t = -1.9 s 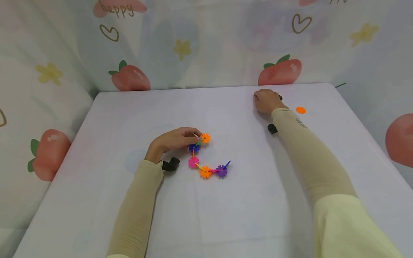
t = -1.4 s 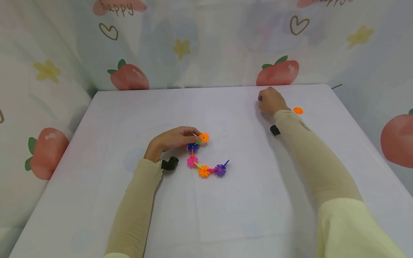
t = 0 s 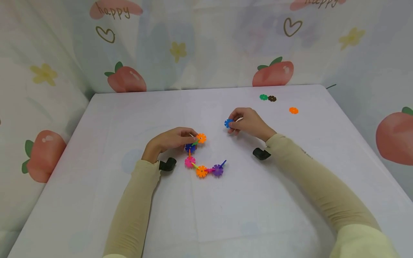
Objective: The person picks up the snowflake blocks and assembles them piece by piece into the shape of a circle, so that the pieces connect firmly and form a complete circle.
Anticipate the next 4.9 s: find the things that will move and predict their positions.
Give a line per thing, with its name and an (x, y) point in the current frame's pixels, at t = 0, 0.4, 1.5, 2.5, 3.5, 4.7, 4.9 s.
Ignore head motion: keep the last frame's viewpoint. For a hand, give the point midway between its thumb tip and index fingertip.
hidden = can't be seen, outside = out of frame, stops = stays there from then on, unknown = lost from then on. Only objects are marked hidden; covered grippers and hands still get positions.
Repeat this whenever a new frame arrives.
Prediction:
light blue snowflake block: (228, 124) (217, 132) (207, 138) (204, 137) (205, 140) stops
right hand: (236, 124) (227, 133) (216, 140) (214, 139) (248, 99) (277, 103) (277, 104)

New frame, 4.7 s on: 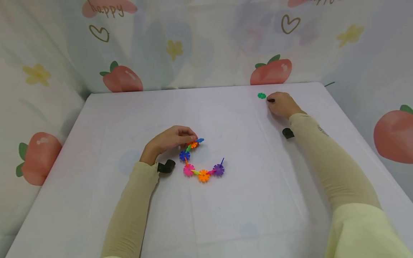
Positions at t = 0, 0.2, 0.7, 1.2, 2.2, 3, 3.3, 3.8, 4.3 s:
brown snowflake block: (271, 100) (270, 102) (271, 105) (266, 112) (228, 129) (207, 140) (206, 141) (204, 139) (202, 140)
right hand: (275, 102) (275, 103) (276, 106) (275, 110) (236, 126) (215, 137) (213, 138) (211, 138) (208, 135)

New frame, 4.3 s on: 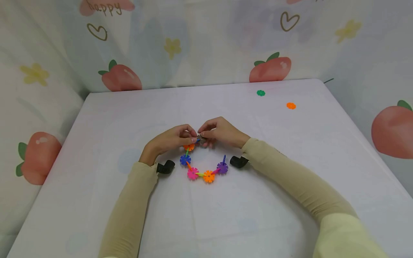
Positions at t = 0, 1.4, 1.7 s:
right hand: (207, 134) (285, 99) unknown

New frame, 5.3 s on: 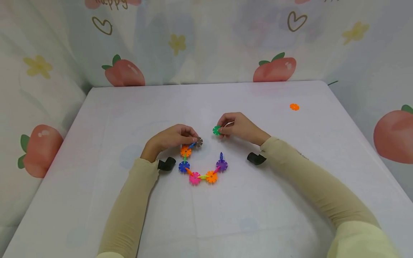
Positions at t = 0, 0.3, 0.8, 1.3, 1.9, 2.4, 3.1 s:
brown snowflake block: (198, 142) (198, 142) (198, 142) (196, 141) (195, 140) (196, 143) (190, 145)
green snowflake block: (217, 130) (212, 136) (206, 141) (202, 141) (200, 140) (203, 141) (197, 142)
right hand: (226, 130) (222, 136) (217, 142) (213, 142) (212, 142) (215, 136) (278, 94)

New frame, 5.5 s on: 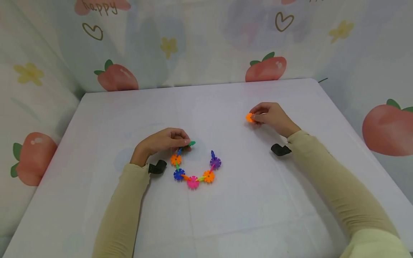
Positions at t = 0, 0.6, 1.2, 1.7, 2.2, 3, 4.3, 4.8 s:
multicolored snowflake block chain: (195, 166) (195, 166) (195, 166) (195, 165) (195, 164) (195, 160) (199, 158) (199, 159)
orange snowflake block: (250, 118) (229, 127) (210, 137) (199, 142) stops
right hand: (258, 115) (236, 125) (218, 136) (208, 139) (205, 141) (225, 147) (213, 142) (212, 144)

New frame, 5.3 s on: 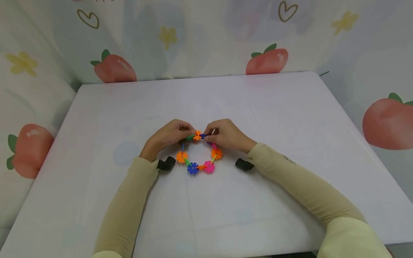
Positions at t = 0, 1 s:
multicolored snowflake block chain: (199, 152) (198, 128)
light blue snowflake block: (183, 148) (190, 116)
green snowflake block: (190, 138) (202, 113)
orange snowflake block: (197, 135) (208, 115)
left hand: (203, 134) (179, 117)
right hand: (212, 139) (220, 120)

